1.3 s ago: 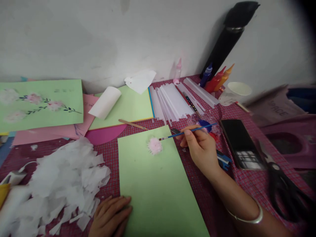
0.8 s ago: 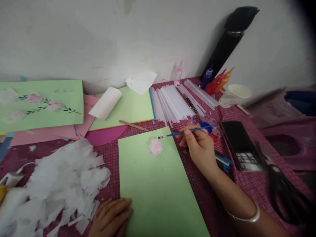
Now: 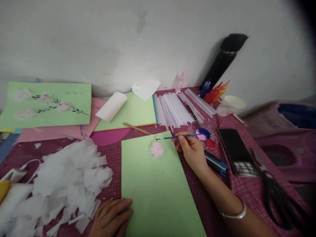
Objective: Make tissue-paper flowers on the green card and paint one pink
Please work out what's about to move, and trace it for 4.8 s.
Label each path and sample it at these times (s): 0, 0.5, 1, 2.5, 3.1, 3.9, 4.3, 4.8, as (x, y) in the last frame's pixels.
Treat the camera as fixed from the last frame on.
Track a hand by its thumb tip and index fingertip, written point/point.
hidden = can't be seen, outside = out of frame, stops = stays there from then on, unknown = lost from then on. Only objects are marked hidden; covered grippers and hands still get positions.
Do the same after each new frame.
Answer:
thin blue paintbrush: (180, 137) (178, 137) (172, 137) outside (240, 162) (228, 160) (223, 154) (222, 155)
left hand: (125, 218)/(131, 213) (125, 217)/(132, 212) (125, 219)/(133, 213) outside outside/(147, 230) outside/(148, 230) outside/(148, 231) outside
right hand: (179, 135)/(176, 137) (179, 135)/(176, 138) (175, 136)/(173, 139) outside (248, 169)/(237, 162) (230, 161)/(227, 160) (225, 156)/(225, 158) (227, 156)/(225, 157)

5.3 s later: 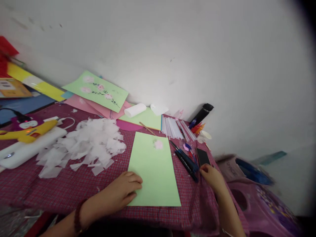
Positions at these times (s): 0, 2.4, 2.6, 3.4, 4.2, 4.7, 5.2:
yellow hot glue gun: (34, 133) (36, 123) (29, 123) (75, 137) (130, 150) (129, 134) (127, 114)
left hand: (135, 194)/(143, 194) (42, 129)/(38, 128) (31, 125)/(23, 127) (70, 156)/(57, 160) (122, 153)/(126, 145) unknown
right hand: (202, 169)/(200, 170) (155, 156)/(152, 161) (156, 159)/(153, 164) (84, 168)/(82, 191) (131, 157)/(123, 166) (134, 163)/(129, 166) (136, 166)/(131, 169)

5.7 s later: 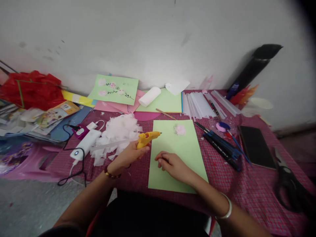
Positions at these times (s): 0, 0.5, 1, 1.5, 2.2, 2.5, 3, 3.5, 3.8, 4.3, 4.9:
yellow hot glue gun: (147, 138) (152, 140) (153, 136) (152, 137) (155, 138) (166, 143) (176, 141) (175, 140) stops
left hand: (150, 147)/(150, 147) (155, 148)/(149, 153) (154, 143)/(154, 147) (152, 143)/(155, 148) (156, 144)/(154, 152) (162, 153)/(163, 147) (155, 177)/(159, 174) (149, 183)/(152, 177) (148, 182)/(152, 178) (147, 180)/(152, 178) (147, 179)/(151, 177)
right hand: (160, 161)/(156, 164) (160, 162)/(156, 166) (159, 162)/(154, 165) (159, 162)/(154, 164) (161, 157)/(156, 158) (164, 149)/(159, 147) (172, 146)/(173, 149) unknown

